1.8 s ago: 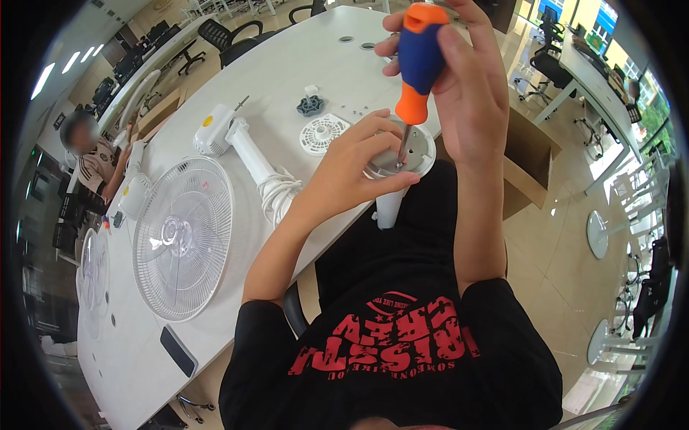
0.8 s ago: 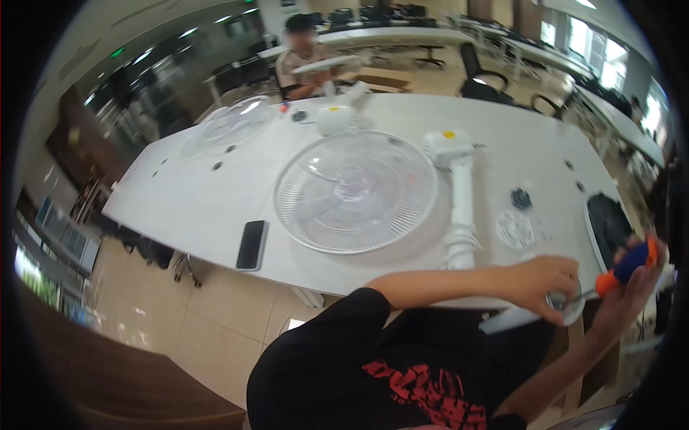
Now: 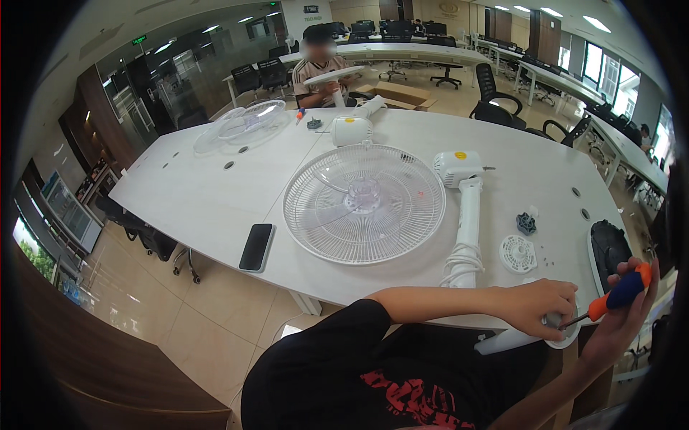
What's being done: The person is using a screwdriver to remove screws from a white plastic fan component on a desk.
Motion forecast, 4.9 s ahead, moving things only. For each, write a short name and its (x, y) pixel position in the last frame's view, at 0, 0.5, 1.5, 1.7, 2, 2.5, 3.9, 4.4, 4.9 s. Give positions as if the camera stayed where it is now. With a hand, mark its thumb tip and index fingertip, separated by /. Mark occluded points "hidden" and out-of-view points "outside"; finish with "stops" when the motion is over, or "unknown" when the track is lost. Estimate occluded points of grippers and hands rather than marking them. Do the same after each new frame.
orange and blue screwdriver: (606, 303) (604, 304) (600, 319) (600, 316) (598, 316) (597, 317) (595, 312) (595, 314) (609, 322)
right hand: (645, 293)/(651, 259) (631, 298)/(647, 263) (613, 309)/(639, 291) (615, 307)/(638, 292) (619, 305)/(638, 282) (613, 303)/(638, 285) (613, 309)/(633, 279) (611, 301)/(635, 284) (611, 307)/(639, 294)

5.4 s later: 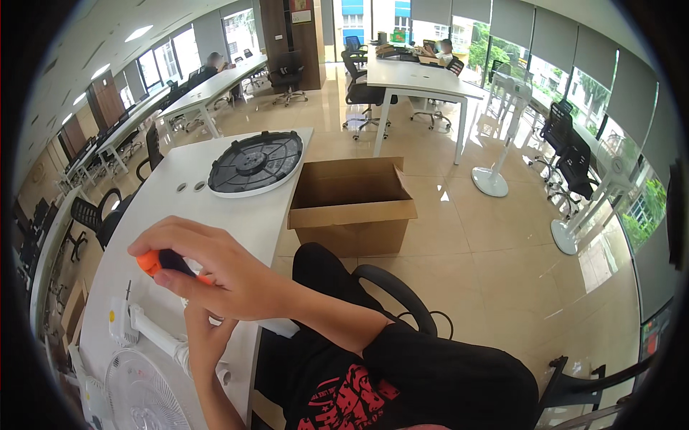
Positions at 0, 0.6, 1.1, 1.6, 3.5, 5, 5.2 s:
orange and blue screwdriver: (177, 266) (170, 263) (183, 268) (176, 269) (188, 265) (242, 260) (250, 248)
white fan stand column with round end plate: (242, 318) (238, 317) (242, 320) (237, 306) (246, 310) (279, 297) (279, 293)
left hand: (238, 308)/(225, 292) (238, 302)/(226, 290) (239, 306)/(228, 293) (245, 304)/(230, 290) (247, 305)/(231, 283) (297, 308)/(280, 272) (294, 305)/(279, 273)
right hand: (159, 280)/(140, 253) (161, 271)/(139, 244) (160, 285)/(143, 248) (170, 279)/(152, 244) (175, 278)/(155, 236) (235, 256)/(244, 174) (234, 247)/(248, 168)

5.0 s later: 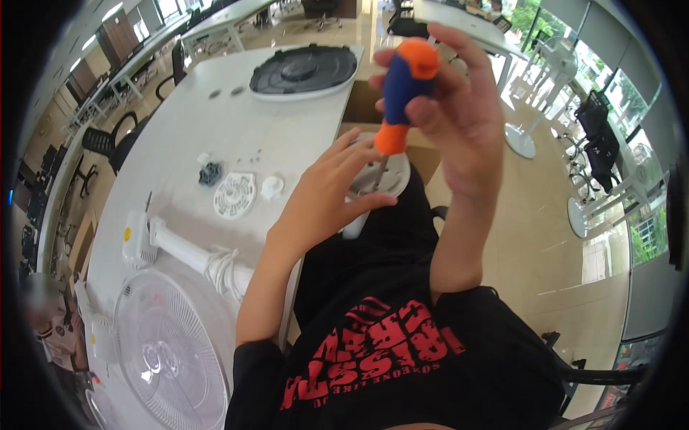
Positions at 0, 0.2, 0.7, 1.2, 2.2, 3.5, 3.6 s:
orange and blue screwdriver: (397, 116) (405, 105) (394, 103) (375, 104) (503, 292) (402, 155) (406, 148)
white fan stand column with round end plate: (372, 187) (370, 184) (370, 174) (361, 187) (359, 170) stops
left hand: (391, 201)/(378, 160) (387, 198)/(373, 162) (380, 188)/(364, 156) (377, 189)/(364, 163) (362, 174)/(354, 151) (203, 389)/(133, 231) (146, 390)/(117, 329)
right hand: (399, 106)/(421, 30) (386, 102)/(425, 27) (399, 88)/(396, 26) (358, 104)/(360, 39) (572, 379)/(617, 357) (380, 197)/(358, 143) (382, 194)/(360, 141)

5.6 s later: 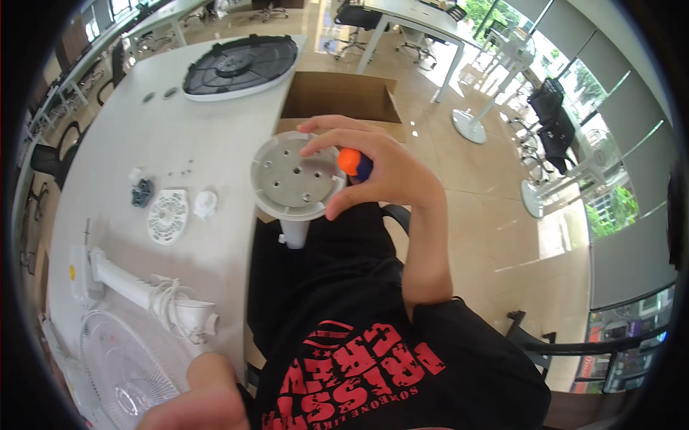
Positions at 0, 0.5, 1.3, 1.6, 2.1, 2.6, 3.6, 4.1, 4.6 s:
orange and blue screwdriver: (355, 164) (355, 165) (411, 136) (390, 134) (378, 127) (325, 110) (297, 48) (291, 92) (319, 108)
right hand: (328, 219)/(305, 156) (325, 219)/(306, 160) (548, 69)/(506, 81) (523, 51)/(480, 73) (504, 35)/(459, 60) outside/(280, 37) (232, 15)/(229, 24) (275, 2)/outside (211, 40)/(224, 57)

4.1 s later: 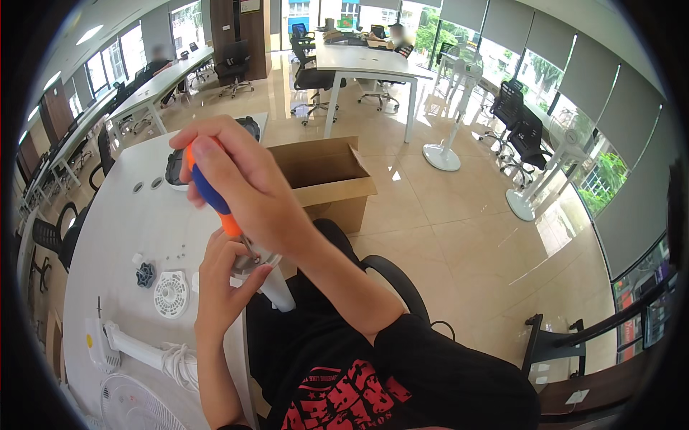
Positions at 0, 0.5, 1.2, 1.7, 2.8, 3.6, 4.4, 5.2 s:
orange and blue screwdriver: (220, 204) (233, 214) (227, 213) (233, 213) (235, 232) (251, 223) (235, 213) (242, 205)
left hand: (266, 272)/(249, 257) (274, 275)/(256, 262) (269, 272)/(249, 261) (276, 275)/(257, 262) (284, 282)/(265, 266) (273, 278)/(257, 268) (271, 275)/(251, 263) (271, 275)/(250, 265)
right hand: (192, 151)/(183, 143) (163, 194)/(176, 191) (183, 164)/(182, 184) (174, 177)/(196, 204) (214, 171)/(222, 189) (216, 190)/(224, 208) (204, 149)/(196, 171) (187, 144)/(203, 165)

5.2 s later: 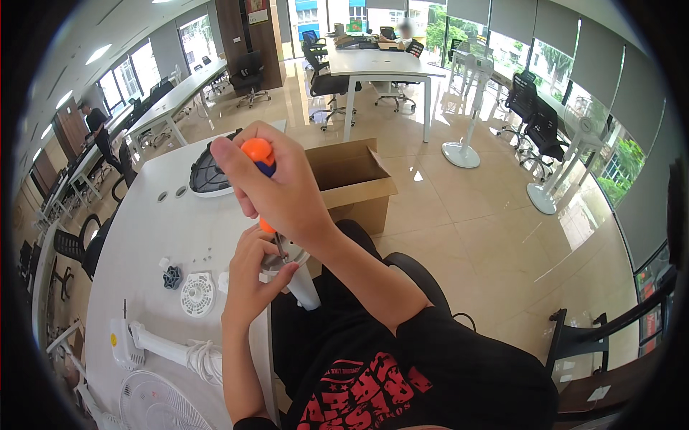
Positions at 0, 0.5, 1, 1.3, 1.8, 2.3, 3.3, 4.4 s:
orange and blue screwdriver: (266, 199) (271, 204) (258, 181) (267, 217) (263, 226) (259, 224) (460, 294) (444, 262)
right hand: (216, 147)/(230, 166) (236, 178)/(235, 187) (201, 171)/(216, 186) (234, 162)/(235, 195) (240, 163)/(263, 197) (225, 174)/(237, 199) (565, 378)/(583, 357) (594, 277)/(554, 293)

